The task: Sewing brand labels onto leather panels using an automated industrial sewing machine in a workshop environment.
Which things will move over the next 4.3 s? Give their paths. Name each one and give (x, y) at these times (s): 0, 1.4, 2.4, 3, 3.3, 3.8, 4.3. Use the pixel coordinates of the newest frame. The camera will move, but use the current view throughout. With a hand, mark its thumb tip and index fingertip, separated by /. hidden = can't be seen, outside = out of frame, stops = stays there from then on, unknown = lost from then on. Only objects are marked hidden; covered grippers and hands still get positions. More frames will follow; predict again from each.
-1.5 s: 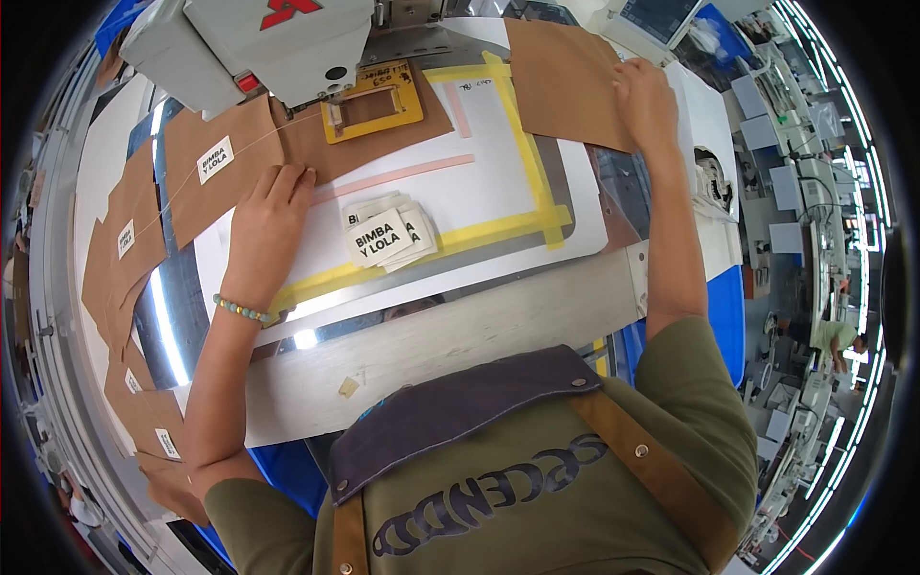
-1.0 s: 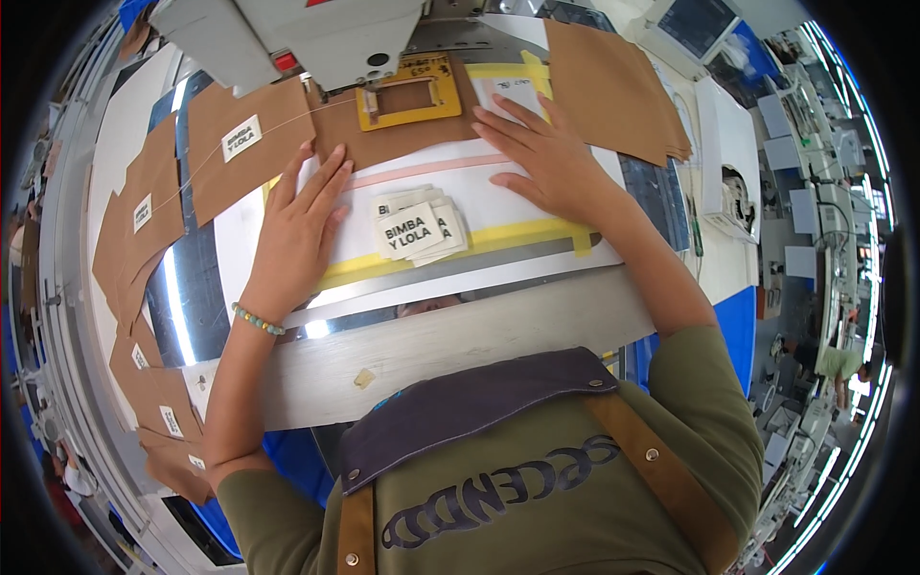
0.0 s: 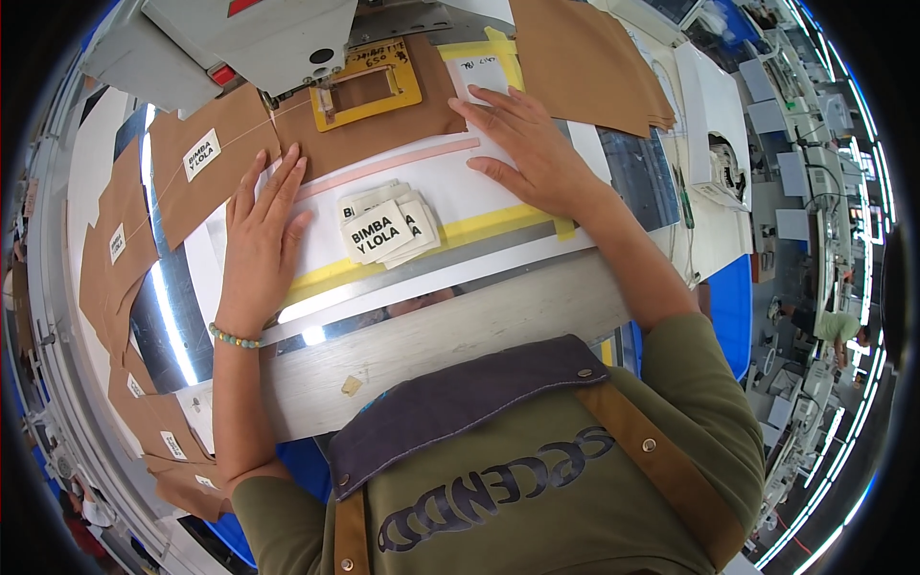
left hand: (306, 213)/(302, 158) (307, 218)/(301, 163) (320, 238)/(313, 170) (317, 231)/(303, 168) stops
right hand: (470, 167)/(451, 105) (480, 179)/(463, 133) (481, 185)/(462, 134) (473, 195)/(451, 137) (468, 204)/(448, 137) unknown

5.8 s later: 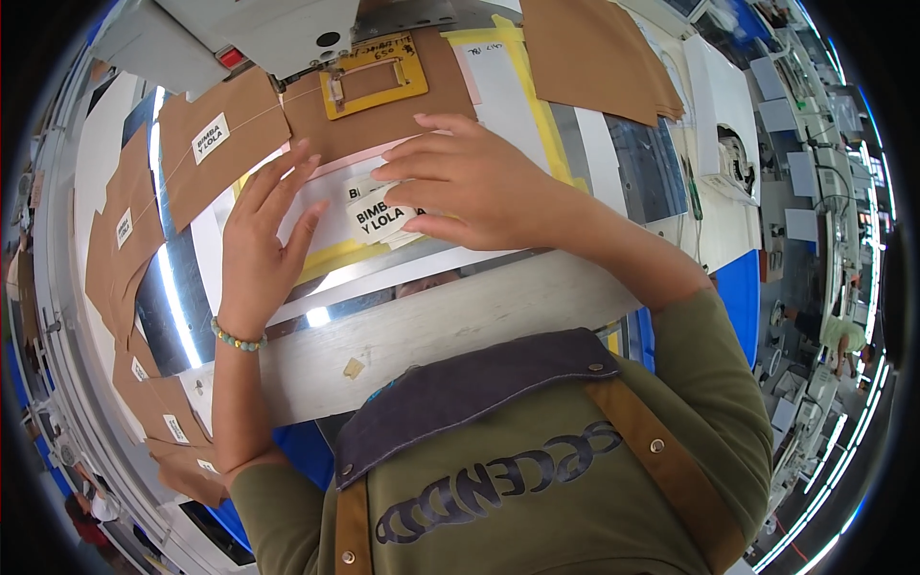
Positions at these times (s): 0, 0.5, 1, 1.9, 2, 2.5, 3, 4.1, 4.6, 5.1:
white BIMBA Y LOLA label: (382, 216) (373, 213) (364, 92) (351, 78) (351, 77) (344, 81) (339, 70) (281, 93) stops
left hand: (314, 207)/(314, 157) (298, 210)/(295, 165) (319, 174)/(317, 127) (346, 150)/(350, 99) (336, 155)/(341, 102) (507, 433)/(583, 382) outside (330, 141)/(328, 95) (328, 140)/(331, 102) (336, 138)/(338, 103)
right hand: (411, 225)/(396, 201) (407, 237)/(391, 206) (391, 114)/(385, 86) (384, 117)/(370, 95) (384, 119)/(370, 98) (372, 126)/(366, 99) (369, 118)/(360, 88) (484, 44)/(478, 24) (480, 43)/(474, 27) (481, 46)/(474, 31)

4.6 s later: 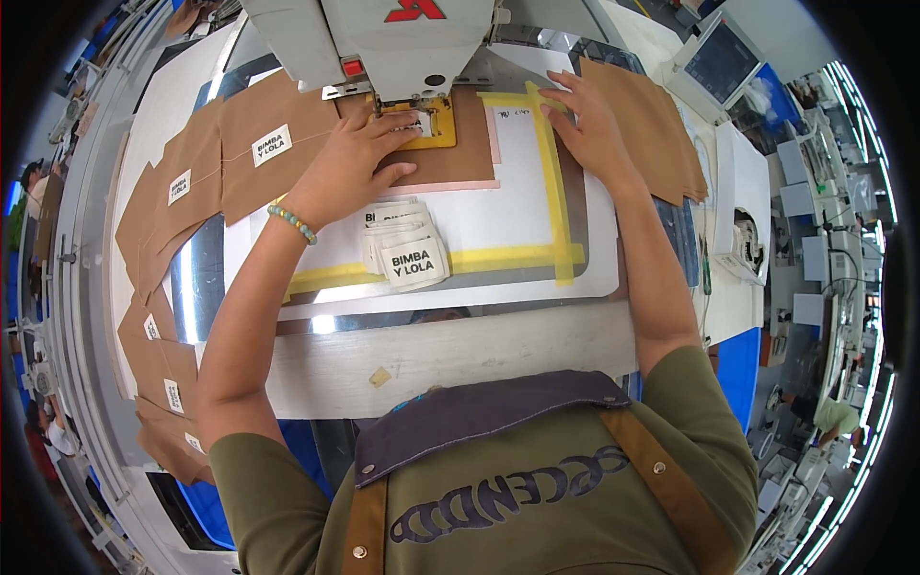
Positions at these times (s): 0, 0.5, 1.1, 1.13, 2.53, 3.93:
brown leather panel: (425, 148) (425, 148) (425, 148) (425, 148) (314, 144) (277, 143)
white BIMBA Y LOLA label: (413, 125) (413, 125) (413, 125) (413, 125) (304, 149) (269, 147)
brown leather panel: (640, 129) (640, 129) (640, 129) (640, 129) (653, 136) (467, 138)
brown leather panel with sewn label: (275, 147) (275, 147) (275, 147) (275, 147) (244, 135) (201, 184)
left hand: (402, 165)/(411, 131) (411, 164)/(417, 133) (384, 157)/(386, 121) (376, 157)/(377, 119) (241, 195)/(245, 188) (368, 195)/(381, 175)
right hand: (546, 108)/(543, 93) (546, 111)/(542, 96) (533, 121)/(528, 104) (524, 127)/(520, 110) (607, 159)/(609, 141) (538, 179)/(521, 153)

